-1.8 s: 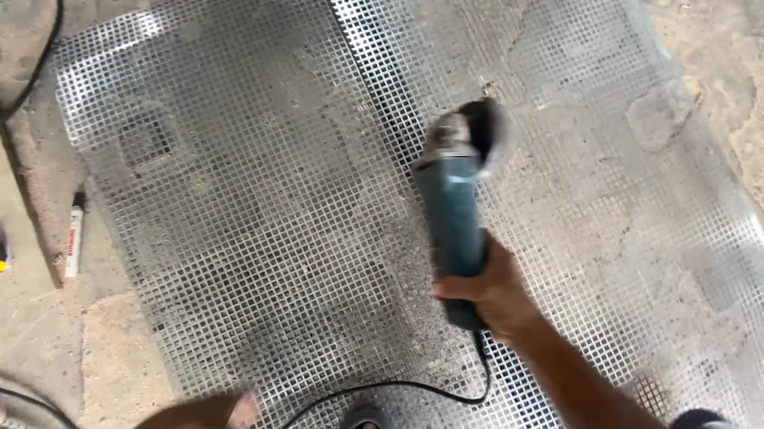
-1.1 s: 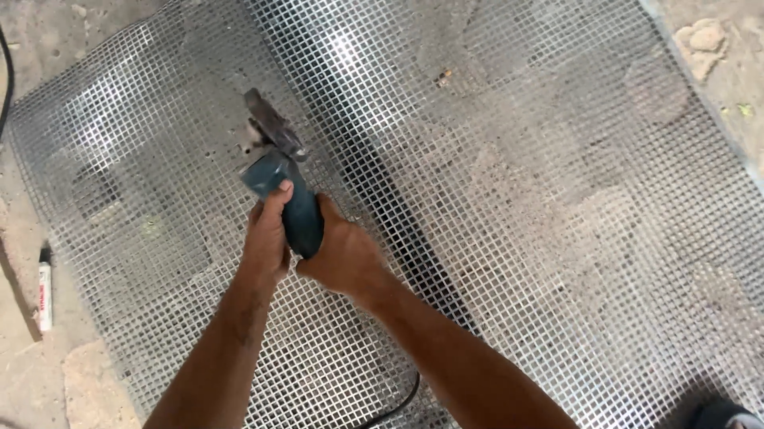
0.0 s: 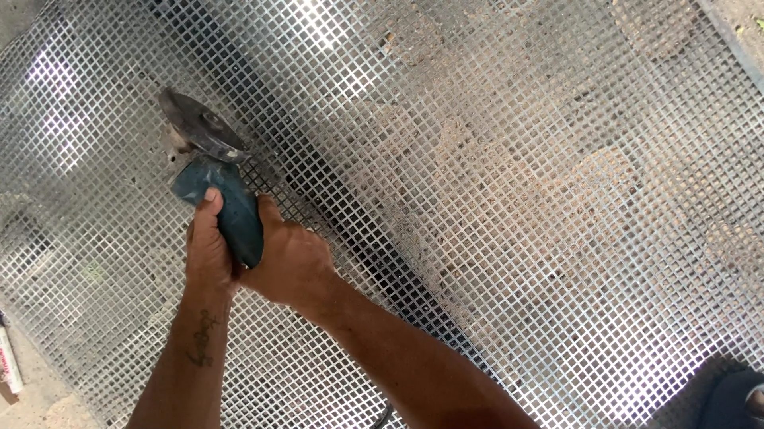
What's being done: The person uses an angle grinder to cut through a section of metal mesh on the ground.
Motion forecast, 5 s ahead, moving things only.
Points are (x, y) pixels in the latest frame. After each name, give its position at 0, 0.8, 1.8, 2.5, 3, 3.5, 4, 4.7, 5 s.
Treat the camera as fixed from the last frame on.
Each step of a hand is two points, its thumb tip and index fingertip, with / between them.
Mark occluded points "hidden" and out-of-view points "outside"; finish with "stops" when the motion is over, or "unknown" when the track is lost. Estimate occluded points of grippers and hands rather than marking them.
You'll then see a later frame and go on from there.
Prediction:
teal angle grinder: (217, 180) (218, 174) (225, 176) (233, 193) (241, 204) (245, 212) (250, 216) (262, 224) (258, 219)
left hand: (217, 185)/(234, 187) (220, 177)/(239, 185) (228, 162)/(251, 176) (239, 174)/(261, 192) (245, 187)/(267, 198) (247, 196)/(269, 206) (255, 195)/(274, 201) (265, 203)/(285, 208) (261, 202)/(279, 208)
right hand: (234, 271)/(262, 195) (222, 269)/(263, 191) (237, 265)/(266, 183) (242, 279)/(267, 209) (252, 291)/(279, 212) (255, 301)/(281, 222) (257, 307)/(288, 224) (269, 311)/(293, 231) (269, 305)/(295, 226)

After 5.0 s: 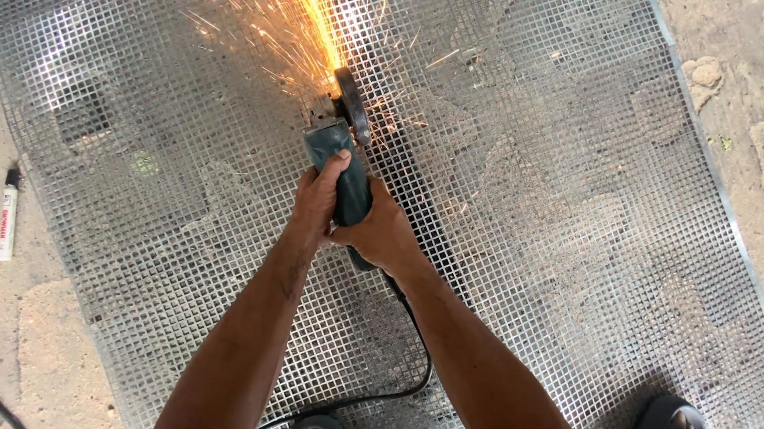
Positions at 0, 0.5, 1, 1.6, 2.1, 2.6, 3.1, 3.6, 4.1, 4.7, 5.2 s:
teal angle grinder: (340, 162) (345, 172) (354, 191) (361, 210) (365, 224) (339, 200) (347, 206) (349, 203) (347, 202) (354, 212) (358, 223)
left hand: (361, 144)/(348, 163) (363, 158)/(351, 174) (373, 178)/(361, 191) (384, 197)/(368, 205) (388, 210)/(371, 216) (350, 205)/(344, 204) (354, 213)/(354, 213) (351, 210)/(355, 218) (353, 207)/(356, 213) (371, 212)/(362, 220) (376, 222)/(361, 227)
right hand: (330, 237)/(362, 180) (335, 251)/(362, 193) (343, 268)/(373, 207) (351, 288)/(382, 225) (352, 305)/(383, 239) (336, 293)/(369, 224) (345, 289)/(374, 225) (342, 284)/(374, 225) (339, 280)/(373, 224) (341, 296)/(377, 232) (350, 305)/(382, 241)

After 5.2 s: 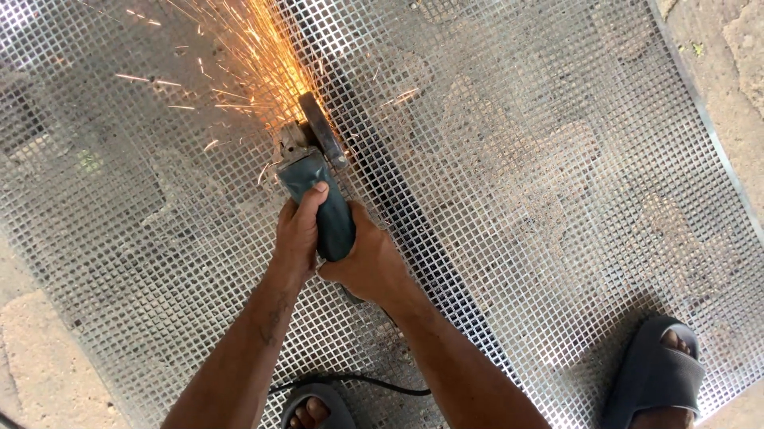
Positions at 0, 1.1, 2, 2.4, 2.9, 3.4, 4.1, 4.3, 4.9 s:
teal angle grinder: (316, 186) (339, 209) (347, 227) (355, 241) (359, 268) (237, 290) (577, 313) outside outside
black power cord: (358, 378) (358, 378) (358, 378) (358, 378) (358, 378) (372, 414) outside (367, 406) outside
left hand: (333, 182)/(326, 192) (351, 199)/(341, 199) (362, 215)/(353, 214) (377, 228)/(359, 226) (358, 280)/(351, 257) (255, 310)/(244, 288) outside outside outside
right hand: (318, 269)/(345, 201) (336, 293)/(362, 220) (346, 310)/(369, 236) (358, 330)/(383, 253) (357, 368)/(382, 282) (269, 386)/(286, 309) outside/(512, 359) outside outside

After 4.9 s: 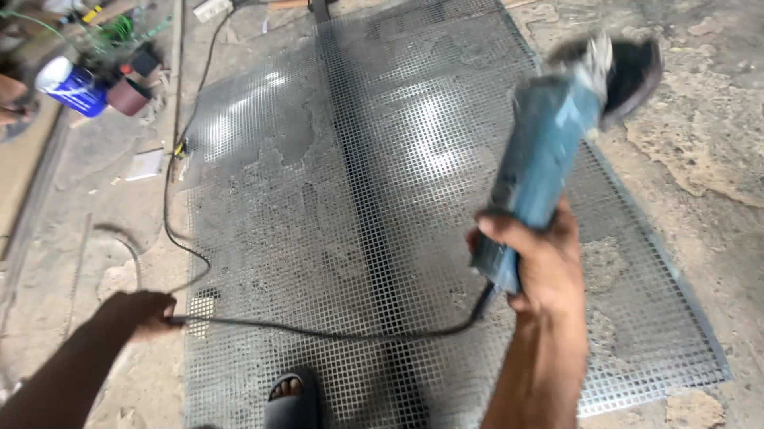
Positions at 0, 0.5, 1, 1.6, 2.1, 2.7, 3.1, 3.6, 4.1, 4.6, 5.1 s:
teal angle grinder: (549, 155) (304, 230) (298, 193) (306, 185) (306, 185) (307, 182) (310, 185) (309, 189) (311, 200) (312, 211) (312, 217)
black power cord: (275, 327) (321, 404) stops
left hand: (183, 327)/(166, 321) (261, 272)/(267, 265) (297, 193)/(304, 197) (303, 185)/(304, 188) (303, 186)/(305, 189) (306, 179)/(306, 194) (311, 178)/(310, 195) (315, 176)/(317, 195) (320, 187)/(320, 206) (317, 198)/(317, 215) (313, 205)/(314, 220)
right hand: (479, 220)/(509, 177) (275, 278)/(318, 245) (290, 243)/(318, 208) (294, 231)/(322, 201) (293, 227)/(324, 199) (286, 224)/(322, 201) (291, 224)/(324, 200) (293, 228)/(323, 204) (293, 240)/(324, 214) (293, 252)/(325, 224) (295, 258)/(328, 230)

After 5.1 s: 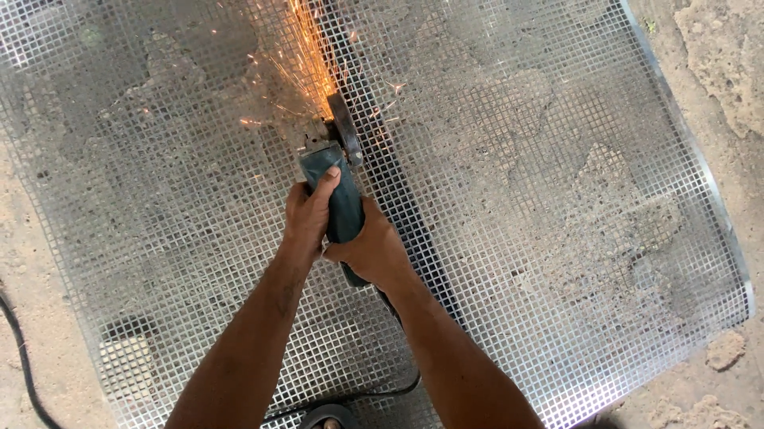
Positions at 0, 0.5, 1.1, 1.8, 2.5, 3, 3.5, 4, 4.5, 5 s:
teal angle grinder: (334, 179) (335, 177) (339, 188) (352, 211) (362, 242) (364, 246) (374, 261) (383, 284) (376, 298) (329, 293)
left hand: (341, 162)/(324, 178) (342, 160)/(328, 181) (347, 171)/(331, 190) (360, 196)/(343, 212) (372, 225)/(353, 236) (371, 231)/(356, 241) (381, 247)/(363, 256) (383, 284)/(366, 264) (374, 304)/(359, 276) (325, 303)/(315, 274)
right hand: (327, 250)/(358, 196) (327, 250)/(357, 196) (330, 259)/(362, 205) (347, 290)/(372, 231) (355, 319)/(385, 255) (361, 323)/(385, 259) (369, 343)/(393, 276) (377, 365)/(404, 295) (368, 388)/(398, 310) (338, 388)/(365, 305)

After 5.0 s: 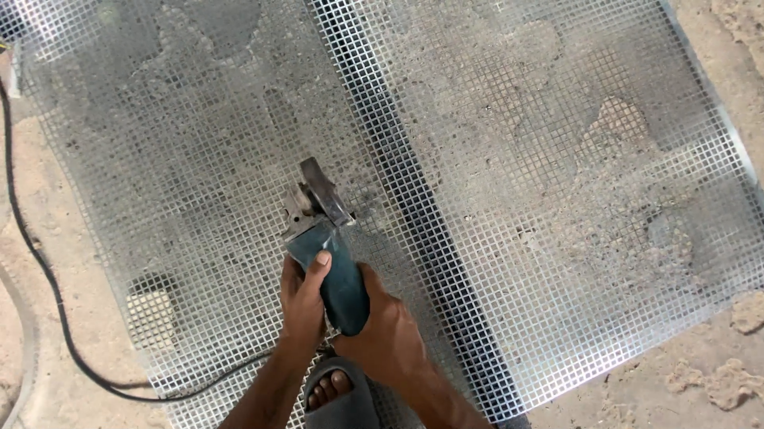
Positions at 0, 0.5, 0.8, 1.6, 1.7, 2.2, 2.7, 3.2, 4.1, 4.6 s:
teal angle grinder: (327, 248) (341, 273) (347, 189) (342, 174) (341, 175) (345, 174) (349, 174) (328, 254) (358, 306) (362, 237)
left hand: (322, 256)/(315, 233) (343, 281)/(321, 261) (347, 189)/(329, 184) (339, 177)/(332, 170) (336, 177)/(331, 170) (338, 178)/(331, 170) (345, 178)/(334, 170) (327, 268)/(310, 245) (362, 310)/(321, 294) (353, 241)/(349, 234)
right hand: (335, 335)/(363, 260) (355, 364)/(376, 285) (356, 268)/(381, 210) (350, 248)/(376, 194) (350, 247)/(375, 194) (353, 247)/(377, 193) (354, 250)/(379, 194) (352, 366)/(364, 278) (382, 411)/(395, 324) (372, 321)/(394, 260)

